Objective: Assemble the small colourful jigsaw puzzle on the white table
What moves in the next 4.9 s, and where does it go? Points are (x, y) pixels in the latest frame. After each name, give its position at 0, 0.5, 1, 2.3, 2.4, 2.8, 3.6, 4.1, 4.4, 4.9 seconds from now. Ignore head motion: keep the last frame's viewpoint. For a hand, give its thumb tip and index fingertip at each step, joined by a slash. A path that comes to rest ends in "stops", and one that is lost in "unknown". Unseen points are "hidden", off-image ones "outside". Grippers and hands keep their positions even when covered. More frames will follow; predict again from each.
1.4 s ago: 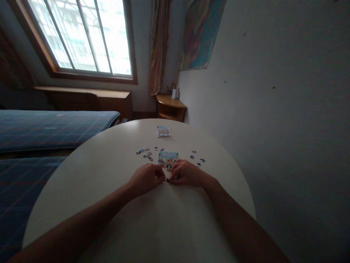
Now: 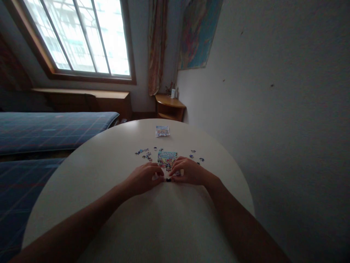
small multicoloured jigsaw piece: (137, 153) hidden hidden (134, 155) (134, 154) (133, 155) (132, 154) (134, 158) (138, 161) (138, 161)
left hand: (162, 178)/(162, 178) (149, 162)/(152, 159) (144, 158)/(144, 159) (131, 152)/(133, 149) (130, 151)/(132, 149) (130, 152)/(132, 150) (132, 154)/(133, 151) (134, 158)/(135, 153) (137, 157)/(137, 155) (134, 153)/(134, 152)
right hand: (173, 179)/(170, 179) (188, 158)/(188, 151) (192, 157)/(188, 154) (203, 150)/(200, 147) (203, 150)/(200, 147) (204, 150)/(202, 147) (195, 155)/(195, 154) (192, 156)/(190, 154) (193, 156)/(190, 154) (196, 155)/(191, 152)

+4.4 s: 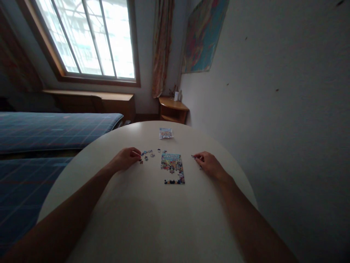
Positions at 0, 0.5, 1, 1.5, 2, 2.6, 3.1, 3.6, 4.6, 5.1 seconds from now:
dark and white jigsaw piece: (159, 150) (159, 150) (159, 150) (159, 150) (159, 150) (159, 150) (159, 150) (159, 150) (159, 154) (155, 159)
right hand: (196, 159)/(194, 157) (199, 158)/(194, 155) (196, 158)/(193, 156) (194, 161)/(192, 158) (202, 156)/(198, 154) (206, 157)/(204, 155) (199, 162)/(197, 160) (192, 162)/(188, 156) stops

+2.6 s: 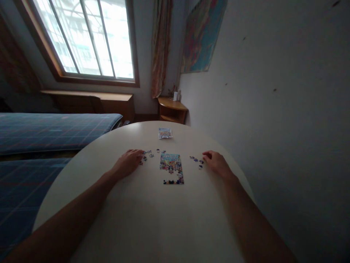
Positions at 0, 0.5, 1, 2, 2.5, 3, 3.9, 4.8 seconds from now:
dark and white jigsaw piece: (158, 150) (158, 150) (158, 150) (158, 154) (154, 159) (155, 168) (164, 171) (166, 172)
right hand: (205, 157)/(203, 155) (198, 162)/(196, 160) (191, 162)/(187, 156) (190, 162)/(186, 158) (191, 163)/(186, 158) (190, 163)/(186, 159) (190, 163)/(186, 158) (172, 185)/(168, 172)

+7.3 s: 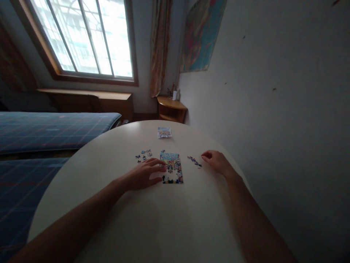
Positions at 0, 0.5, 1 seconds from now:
dark multicoloured jigsaw piece: (200, 166) (193, 170) (188, 173)
left hand: (160, 179)/(168, 172) (163, 186)/(169, 179) (164, 187)/(171, 183)
right hand: (202, 157)/(201, 157) (194, 169)/(197, 171) (191, 175)/(191, 174)

